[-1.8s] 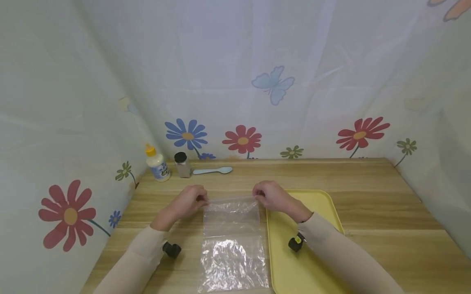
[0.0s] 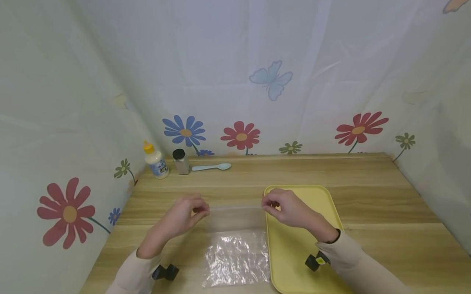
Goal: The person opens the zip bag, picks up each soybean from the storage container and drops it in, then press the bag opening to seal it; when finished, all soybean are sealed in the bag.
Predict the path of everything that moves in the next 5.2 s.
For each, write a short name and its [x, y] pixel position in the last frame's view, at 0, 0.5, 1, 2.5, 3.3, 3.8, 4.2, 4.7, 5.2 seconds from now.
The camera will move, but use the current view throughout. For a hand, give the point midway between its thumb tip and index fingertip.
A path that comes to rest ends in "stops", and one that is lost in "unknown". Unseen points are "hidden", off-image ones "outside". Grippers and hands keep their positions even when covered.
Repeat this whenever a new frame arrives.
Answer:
left hand: [206, 211] [206, 212] [206, 212] [207, 212] [208, 213] [209, 211] [216, 209] [225, 208] [228, 209]
right hand: [258, 206] [257, 207] [246, 201] [232, 206] stops

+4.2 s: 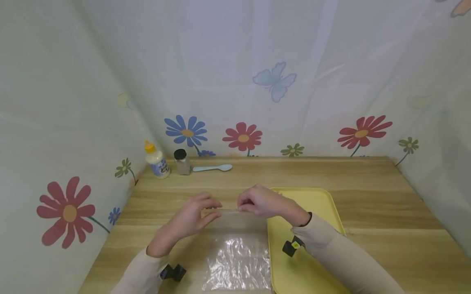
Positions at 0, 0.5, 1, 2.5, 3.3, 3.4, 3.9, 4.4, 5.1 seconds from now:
left hand: [217, 211] [227, 210] [229, 211] [235, 218] [234, 234] [233, 237] [235, 231] [236, 230] [235, 220]
right hand: [235, 210] [236, 208] [235, 209] [239, 202] [241, 198] [241, 197] [242, 197] stops

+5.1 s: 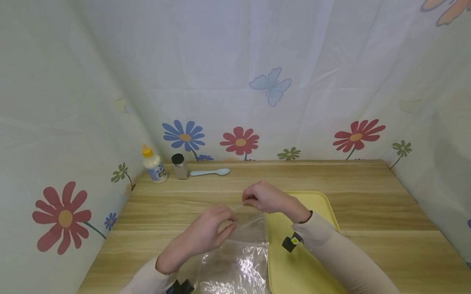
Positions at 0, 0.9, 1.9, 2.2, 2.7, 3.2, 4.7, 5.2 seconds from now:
left hand: [233, 223] [227, 214] [224, 218] [224, 220] [225, 220] [223, 221] stops
right hand: [239, 203] [240, 204] [240, 205] [239, 205] [241, 205] [245, 205] [261, 207] [263, 207]

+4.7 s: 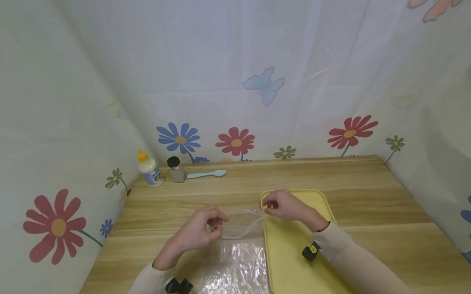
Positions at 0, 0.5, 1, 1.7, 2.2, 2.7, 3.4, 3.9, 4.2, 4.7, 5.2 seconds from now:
soybean: hidden hidden hidden hidden hidden [266, 213] [267, 212] [268, 208] [267, 206] [264, 202] [261, 202]

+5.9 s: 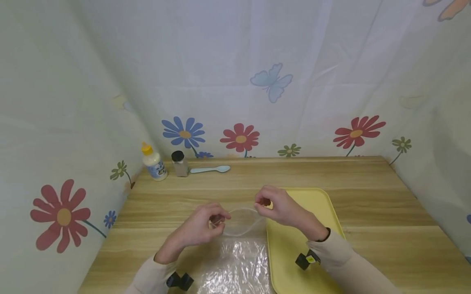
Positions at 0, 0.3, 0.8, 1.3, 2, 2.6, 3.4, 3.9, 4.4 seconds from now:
soybean: [255, 204] [252, 206] [247, 209] [243, 212] hidden hidden hidden hidden hidden
right hand: [252, 205] [248, 207] [243, 210] [239, 211] [243, 208] [254, 198] [266, 189] [271, 187] [272, 190]

